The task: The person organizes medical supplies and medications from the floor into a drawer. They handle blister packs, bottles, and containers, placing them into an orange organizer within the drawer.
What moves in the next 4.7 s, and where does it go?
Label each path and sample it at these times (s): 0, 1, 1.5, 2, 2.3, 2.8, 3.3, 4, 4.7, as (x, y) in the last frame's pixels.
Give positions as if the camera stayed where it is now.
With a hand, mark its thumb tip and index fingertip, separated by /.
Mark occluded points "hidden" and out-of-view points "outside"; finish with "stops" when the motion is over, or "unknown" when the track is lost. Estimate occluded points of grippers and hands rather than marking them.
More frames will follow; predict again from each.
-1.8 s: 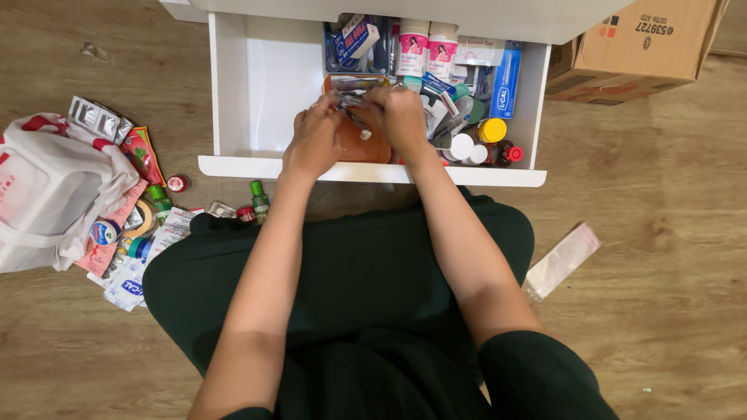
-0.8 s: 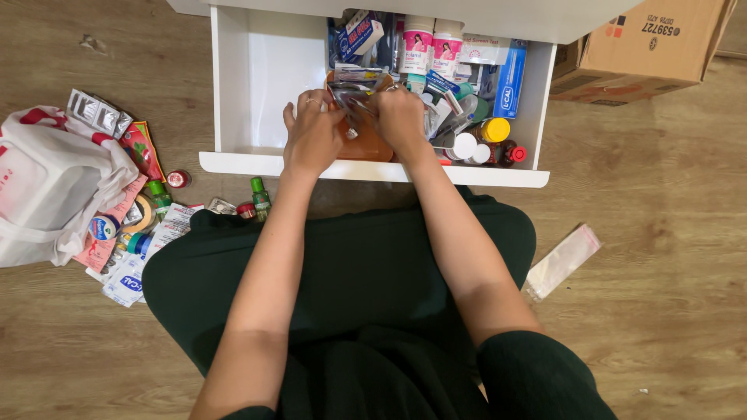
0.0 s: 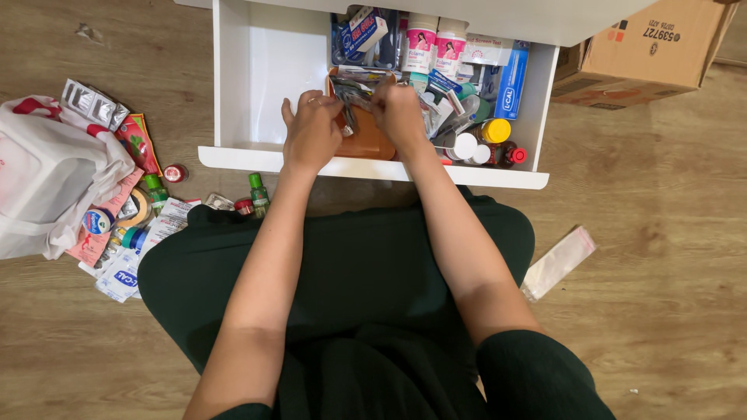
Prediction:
folded silver pill strip: (357, 93) (352, 77) (352, 69) (347, 69) hidden hidden hidden hidden hidden
white bag with red print: (54, 175) (54, 175) (54, 175) (54, 175) (54, 175) (54, 175) (39, 178) (35, 144) outside
left hand: (328, 124)/(341, 107) (228, 105)/(244, 81) (212, 128)/(227, 108) (203, 132)/(218, 110) (93, 187)/(99, 165) (106, 263)/(95, 248) (100, 225)/(58, 190) (102, 163)/(94, 149) (7, 206)/outside
right hand: (373, 103)/(373, 103) (386, 90)/(376, 85) (356, 111)/(361, 91) (372, 94)/(360, 89) (386, 59)/(374, 48) (236, 183)/(221, 176) (227, 192)/(208, 182) (235, 180)/(219, 169) (236, 169)/(220, 161)

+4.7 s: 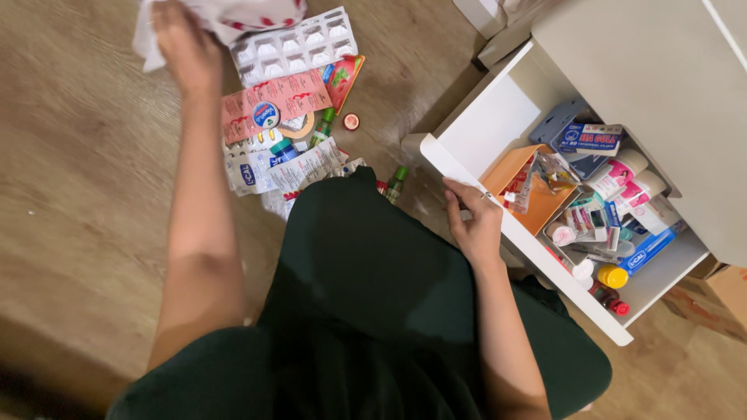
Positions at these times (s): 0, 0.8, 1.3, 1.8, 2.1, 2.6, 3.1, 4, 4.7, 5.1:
white bag with red print: (222, 16) (120, 85) (120, 85) (120, 85) (120, 85) (120, 85) (120, 85) hidden hidden hidden
white pill strip with red edge: (307, 167) (317, 150) (313, 87) (323, 134) (334, 118) (330, 118) (343, 120) (576, 223) (564, 221) (587, 244)
silver pill strip with blue dot: (350, 168) (350, 168) (350, 168) (360, 131) (339, 131) stops
left hand: (191, 31)/(186, 12) (299, 180)/(323, 156) (314, 123)/(314, 93) (338, 157)/(349, 132) (332, 150)/(329, 115) (320, 151)/(294, 91) (313, 119)/(310, 106) (545, 201)/(549, 188) (528, 204)/(531, 186) (539, 222)/(561, 212)
right hand: (450, 192)/(447, 179) (442, 191)/(439, 179) (440, 192)/(436, 179) (437, 199)/(434, 186) (420, 194)/(411, 178) (354, 117)/(354, 106) (389, 127)/(389, 115) (595, 259)/(603, 251) (588, 256)/(598, 249) (609, 281)/(632, 270)

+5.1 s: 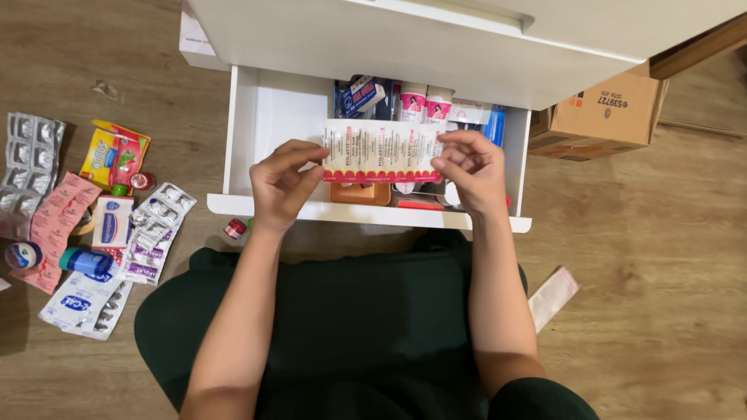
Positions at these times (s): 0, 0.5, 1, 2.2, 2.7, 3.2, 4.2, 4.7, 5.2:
white pill strip with red edge: (383, 150) (383, 140) (369, 151) (370, 140) (367, 142) (369, 143) (371, 155) (371, 158) (365, 163)
left hand: (323, 169)/(322, 151) (323, 159)/(324, 144) (314, 149)/(314, 150) (318, 160)/(323, 150) (311, 153)/(317, 147) (358, 175)/(352, 141) (356, 171)/(361, 162) (354, 171)/(352, 152) (346, 167)/(345, 158)
right hand: (436, 159)/(444, 137) (445, 152)/(439, 135) (427, 140)/(425, 143) (422, 153)/(419, 146) (421, 152)/(416, 149) (383, 168)/(388, 156) (380, 166)/(384, 146) (381, 163)/(383, 155) (374, 165)/(373, 151)

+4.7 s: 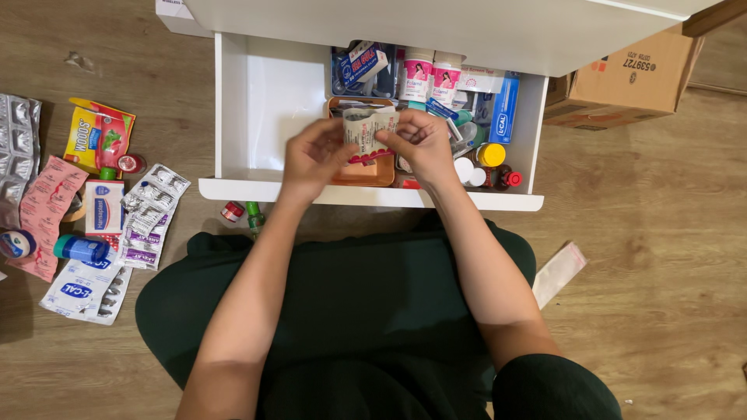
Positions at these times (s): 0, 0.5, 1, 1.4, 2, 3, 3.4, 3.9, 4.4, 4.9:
white pill strip with red edge: (370, 132) (364, 137) (360, 141) (369, 136) (385, 138) (379, 132) (370, 116) (367, 109) hidden hidden
left hand: (352, 147)/(349, 125) (344, 142)/(342, 132) (343, 145)/(335, 142) (351, 142)/(342, 142) (354, 174)/(369, 163) (346, 169)/(358, 161) (348, 160)/(350, 149) (338, 146)/(356, 127) (140, 178)/(137, 148) (175, 215)/(157, 208)
right hand: (381, 137)/(383, 128) (373, 140)/(372, 124) (373, 144)/(366, 135) (373, 143)/(372, 116) (393, 144)/(398, 128) (370, 152)/(367, 147) (385, 140)/(363, 128) (373, 141)/(363, 134) (328, 147)/(310, 133) (159, 209)/(140, 209)

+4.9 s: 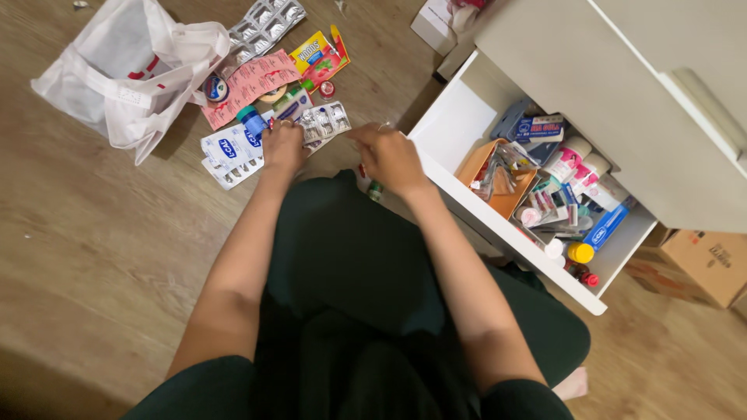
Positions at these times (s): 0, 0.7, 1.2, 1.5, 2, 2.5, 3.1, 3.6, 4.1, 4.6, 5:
silver pill strip with blue dot: (323, 123) (403, 127) (546, 181) (555, 189) (546, 193) (551, 195) (559, 202) (536, 201) (543, 189) (530, 195) (526, 197)
left hand: (309, 149)/(300, 134) (378, 152)/(382, 122) (509, 191)/(521, 158) (517, 179)/(514, 164) (505, 186)/(501, 173) (502, 188)/(507, 176) (520, 186)/(520, 180) (502, 175)/(499, 178) (497, 181)/(504, 173) (506, 191)/(513, 177) (509, 193)/(508, 202)
right hand: (362, 144)/(348, 135) (443, 146)/(449, 120) (552, 210)/(590, 180) (572, 217)/(601, 200) (561, 219)/(579, 202) (569, 224)/(594, 204) (592, 219)/(588, 212) (571, 216)/(565, 218) (570, 213)/(575, 208) (539, 214)/(549, 206) (539, 207)/(551, 194)

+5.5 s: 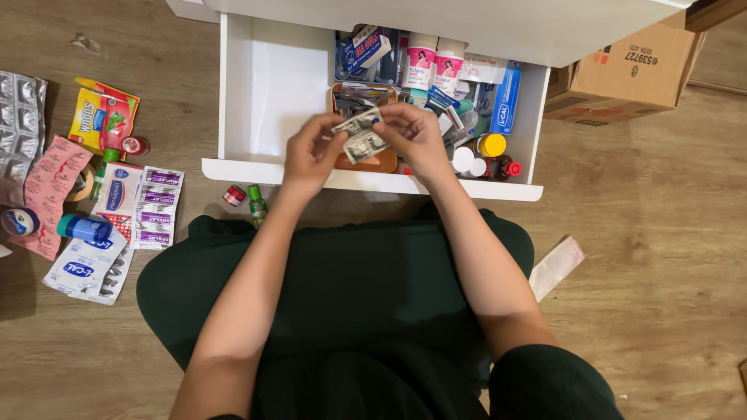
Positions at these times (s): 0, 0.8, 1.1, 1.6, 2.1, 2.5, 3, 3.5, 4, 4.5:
silver pill strip with blue dot: (362, 134) (372, 127) (365, 127) (361, 126) (350, 121) (349, 154) (349, 154) (349, 154) (349, 154) hidden
purple and white pill strip: (156, 208) (156, 208) (156, 208) (156, 208) (156, 208) (156, 208) (172, 202) (156, 208) (158, 229) (190, 177)
left hand: (344, 135)/(343, 124) (327, 121)/(323, 102) (323, 121)/(323, 103) (321, 120)/(323, 106) (320, 123)/(320, 107) (278, 134)/(273, 119) (180, 219)/(149, 197) (160, 219)/(148, 201) (141, 255)/(134, 229) (135, 204)/(119, 187)
right hand: (377, 129)/(375, 116) (382, 129)/(387, 124) (372, 133)/(375, 131) (366, 133)/(364, 113) (367, 131)/(363, 122) (354, 127)/(350, 118) (229, 201)/(215, 182) (228, 237)/(208, 221) (201, 200)/(194, 184) (258, 153)/(250, 140)

